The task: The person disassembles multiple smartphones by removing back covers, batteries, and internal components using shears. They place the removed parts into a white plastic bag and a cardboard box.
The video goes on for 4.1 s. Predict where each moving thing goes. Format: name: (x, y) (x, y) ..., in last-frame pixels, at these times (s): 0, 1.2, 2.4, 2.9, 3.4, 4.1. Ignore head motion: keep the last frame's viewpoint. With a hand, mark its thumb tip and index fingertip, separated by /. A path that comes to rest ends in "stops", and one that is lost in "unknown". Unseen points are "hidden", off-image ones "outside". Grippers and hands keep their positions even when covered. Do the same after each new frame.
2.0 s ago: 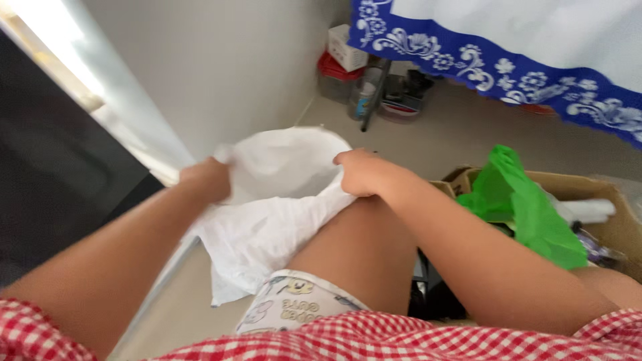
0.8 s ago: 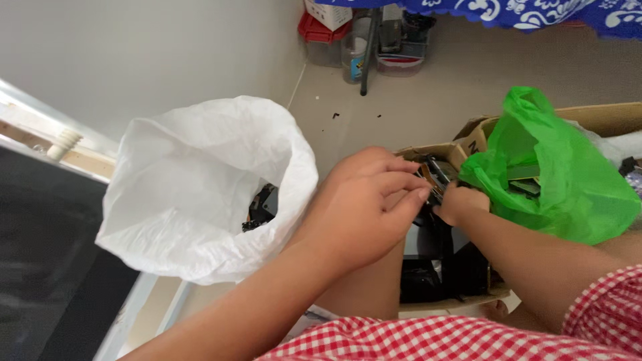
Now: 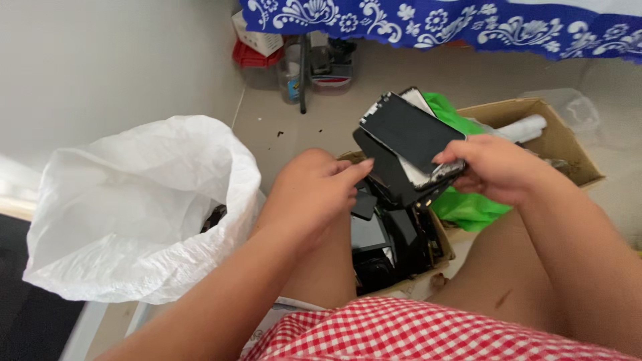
black triple-camera phone housing: (386, 172) (368, 179) (356, 146) (331, 152) (342, 147) (163, 191)
phone screen frame with orange cable: (411, 133) (410, 151) (391, 196) (370, 174) (368, 151) (171, 180)
black smartphone with silver inner frame: (421, 191) hidden (452, 164) (459, 153) (456, 151) (449, 140)
left hand: (367, 161)/(358, 171) (379, 167)/(405, 166) (368, 196)/(416, 173) (366, 191)/(394, 160) (381, 172)/(366, 143) (147, 172)/(201, 172)
right hand: (442, 156)/(445, 159) (417, 209)/(428, 193) (497, 178)/(482, 169) (530, 176)/(534, 181) (529, 177)/(541, 187) (529, 170)/(525, 174)

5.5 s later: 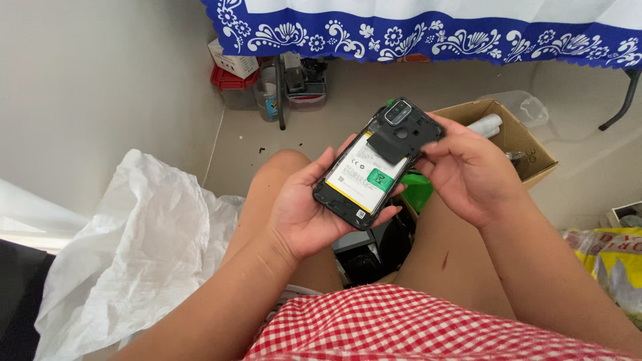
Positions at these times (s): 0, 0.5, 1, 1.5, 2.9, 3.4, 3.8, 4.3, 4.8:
black smartphone with silver inner frame: (373, 165) (348, 156) (358, 156) (295, 169) (35, 245) (111, 249) (38, 316) (33, 275) (103, 217)
black phone back frame with camera cover: (404, 130) (421, 132) (455, 134) (383, 135) (70, 157) (121, 171) (113, 148) hidden hidden
white battery with yellow edges: (363, 175) (344, 163) (352, 164) (293, 174) (38, 251) (111, 251) (39, 315) (41, 280) (111, 221)
left hand: (327, 148)/(364, 133) (310, 143)/(338, 124) (315, 143)/(343, 118) (256, 163)/(280, 137) outside/(20, 230) (92, 256)/(111, 247) (15, 320)/(29, 310) (5, 283)/(30, 267) (101, 224)/(102, 208)
right hand: (431, 145)/(410, 114) (447, 141)/(437, 127) (442, 155)/(421, 133) (391, 159)/(380, 138) (94, 180)/(99, 187) (117, 199)/(134, 205) (103, 170)/(128, 172) (105, 221)/(125, 234) (133, 218)/(145, 203)

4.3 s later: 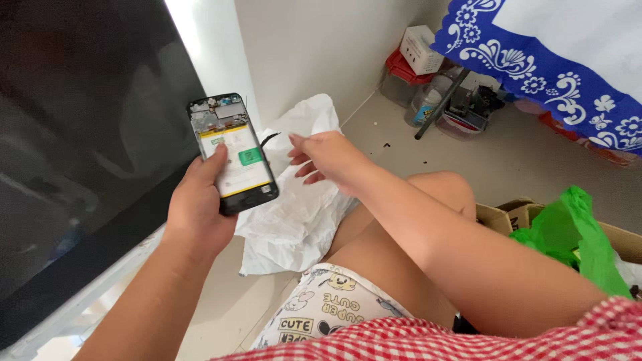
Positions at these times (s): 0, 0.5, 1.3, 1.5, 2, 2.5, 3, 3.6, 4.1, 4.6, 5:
black smartphone with silver inner frame: (233, 152) (320, 146) (461, 167) (493, 178) (536, 190) (601, 212) (553, 281) (469, 295) (508, 305) (482, 262) (345, 155)
white battery with yellow edges: (235, 159) (327, 154) (471, 175) (503, 189) (531, 203) (579, 226) (559, 276) (550, 314) (548, 298) (564, 280) (547, 229)
left hand: (219, 147)/(232, 143) (322, 153)/(319, 136) (465, 191)/(463, 149) (504, 199)/(494, 164) (537, 221)/(527, 184) (574, 260)/(571, 233) (628, 215)/(578, 255) (492, 201)/(505, 239) (536, 198)/(536, 222) (480, 180)/(499, 202) (304, 99)/(327, 114)
right hand: (291, 139)/(290, 158) (342, 162)/(350, 153) (479, 196)/(504, 183) (524, 202)/(539, 197) (599, 207)/(606, 217) (628, 237)/(584, 256) (560, 267)/(541, 286) (610, 324)/(577, 335) (551, 300)/(488, 292) (604, 282)/(527, 255) (537, 228)/(533, 234)

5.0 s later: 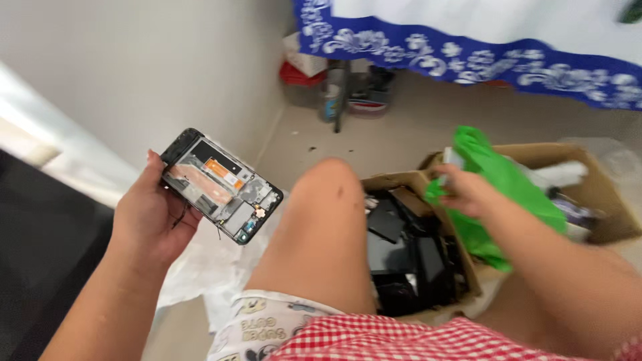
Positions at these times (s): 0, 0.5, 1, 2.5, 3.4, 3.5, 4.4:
white plastic sack: (211, 266) (211, 266) (211, 266) (234, 209) (215, 250) stops
black smartphone with silver inner frame: (221, 186) (98, 200) hidden hidden hidden hidden hidden
white battery with yellow edges: (450, 165) (491, 170) hidden hidden hidden hidden hidden
black itel phone with exposed battery: hidden hidden hidden (373, 191) (417, 202) (419, 205) (428, 220)
left hand: (151, 154)/(183, 157) outside/(43, 185) (205, 201)/(207, 213) (235, 146)/(207, 136) (381, 146)/(458, 178) (383, 148)/(462, 181) (397, 170)/(457, 212)
right hand: (439, 169)/(444, 174) (454, 185)/(463, 176) (430, 192)/(441, 178) (385, 176)/(386, 180) (494, 152)/(484, 139) (484, 167)/(480, 152) (474, 174)/(478, 179)

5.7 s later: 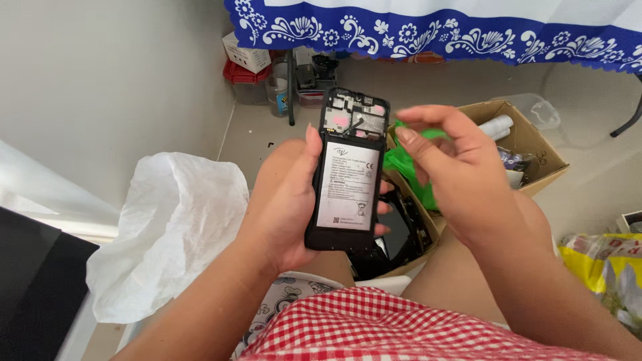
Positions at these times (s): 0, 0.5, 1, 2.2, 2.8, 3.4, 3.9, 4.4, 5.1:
black itel phone with exposed battery: (348, 170) (364, 175) (379, 175) (401, 177) (405, 173) (385, 181) (357, 190) (372, 193) (373, 206)
left hand: (308, 126)/(370, 148) (321, 134)/(392, 154) (346, 143)/(397, 162) (395, 192)/(401, 153) (395, 198)/(399, 153) (362, 185)/(395, 164) (309, 153)/(377, 156) (334, 151)/(406, 170) (336, 158)/(408, 184)
right hand: (403, 136)/(399, 128) (394, 139)/(388, 142) (402, 141)/(398, 149) (418, 159)/(404, 171) (416, 158)/(396, 162) (407, 165)/(410, 186) (386, 175)/(385, 138) (405, 161)/(399, 156) (407, 166)/(406, 165)

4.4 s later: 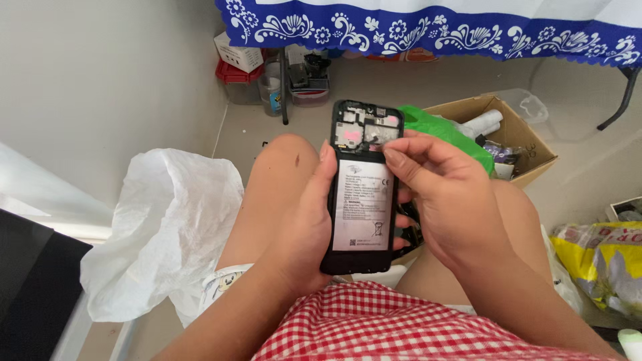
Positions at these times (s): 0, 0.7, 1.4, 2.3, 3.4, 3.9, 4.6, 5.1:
black itel phone with exposed battery: (363, 187) (364, 199) (368, 191) (366, 193) (348, 192) (359, 208) (292, 118) (298, 143)
left hand: (324, 146)/(395, 163) (326, 153)/(398, 177) (339, 158)/(387, 179) (321, 155)/(397, 171) (306, 159)/(377, 161) (324, 142)/(402, 184) (231, 90)/(275, 91) (248, 104)/(296, 102)
right hand: (395, 155)/(389, 150) (397, 159)/(395, 158) (386, 158)/(385, 157) (401, 169)/(397, 157) (417, 154)/(406, 152) (397, 147)/(381, 152) (326, 107)/(330, 135) outside

